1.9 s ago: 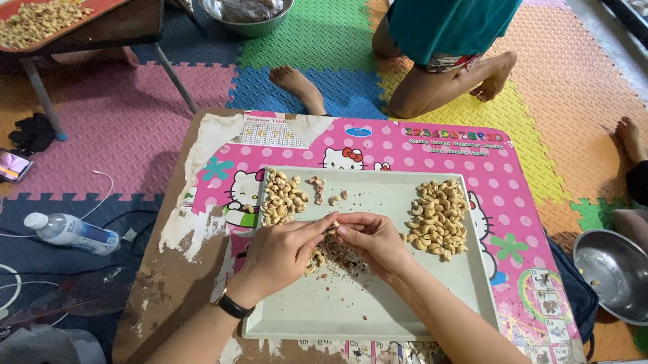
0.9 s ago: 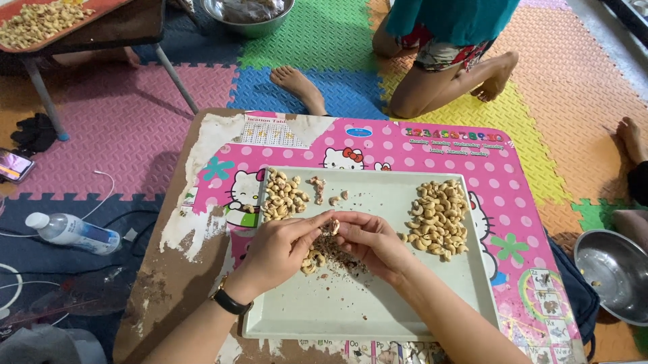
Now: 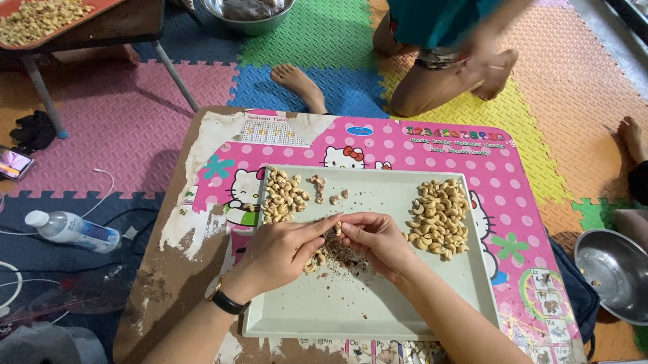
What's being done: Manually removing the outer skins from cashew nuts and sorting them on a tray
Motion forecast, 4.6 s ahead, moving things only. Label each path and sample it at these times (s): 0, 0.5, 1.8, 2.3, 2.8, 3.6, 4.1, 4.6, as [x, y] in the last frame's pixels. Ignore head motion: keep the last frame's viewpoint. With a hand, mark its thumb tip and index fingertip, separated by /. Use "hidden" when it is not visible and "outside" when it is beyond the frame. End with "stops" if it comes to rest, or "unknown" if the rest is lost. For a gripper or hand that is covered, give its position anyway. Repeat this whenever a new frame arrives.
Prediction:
small peeling knife: hidden hidden [313, 227] hidden hidden hidden [322, 222] [283, 210]
left hand: [319, 236]/[341, 218] [320, 230]/[342, 214] [319, 232]/[322, 223] [324, 232]/[341, 209] [318, 232]/[337, 214] [307, 234]/[337, 210] [314, 229]/[330, 204] [292, 205]/[300, 185]

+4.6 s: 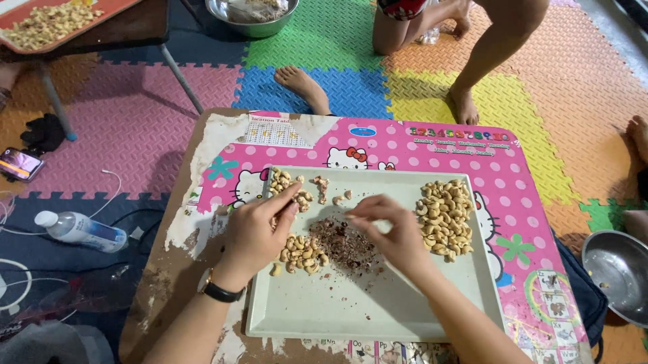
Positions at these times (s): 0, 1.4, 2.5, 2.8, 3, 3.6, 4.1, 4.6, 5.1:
small peeling knife: [283, 210] [322, 226] hidden hidden hidden hidden hidden hidden hidden
left hand: [292, 205]/[300, 185] [315, 233]/[327, 210] [320, 241]/[336, 214] [318, 241]/[335, 215] [315, 240]/[336, 215] [311, 242]/[336, 218] [317, 242]/[338, 218] [311, 240]/[335, 221] [316, 237]/[336, 215]
right hand: [352, 222]/[350, 214] [350, 232]/[344, 224] [348, 241]/[344, 228] [348, 242]/[343, 229] [348, 242]/[344, 229] [347, 243]/[343, 230] [345, 242]/[342, 229] [346, 242]/[342, 232] [341, 241]/[347, 229]

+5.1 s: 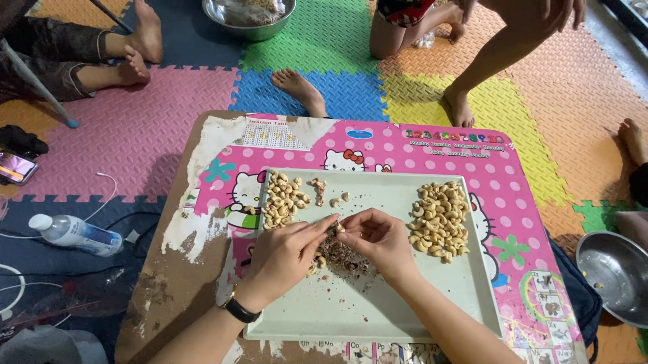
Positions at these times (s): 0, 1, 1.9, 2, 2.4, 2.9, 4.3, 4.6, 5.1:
right hand: [343, 240]/[349, 228] [338, 239]/[342, 229] [346, 237]/[344, 220] [346, 236]/[344, 220] [343, 239]/[342, 222] [346, 236]/[342, 218] [348, 231]/[337, 220] stops

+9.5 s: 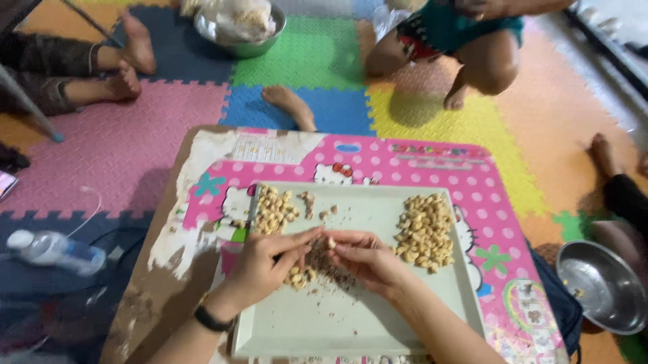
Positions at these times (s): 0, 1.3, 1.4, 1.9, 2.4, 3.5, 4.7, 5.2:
left hand: [304, 252]/[322, 228] [307, 258]/[320, 238] [308, 265]/[321, 235] [308, 264]/[324, 237] [308, 264]/[324, 239] [312, 250]/[327, 225] [304, 252]/[327, 232] [305, 256]/[326, 234]
right hand: [339, 250]/[326, 235] [331, 255]/[323, 251] [332, 254]/[325, 251] [334, 253]/[324, 246] [335, 254]/[325, 242] [338, 245]/[327, 231] [334, 251]/[326, 237] [335, 249]/[327, 238]

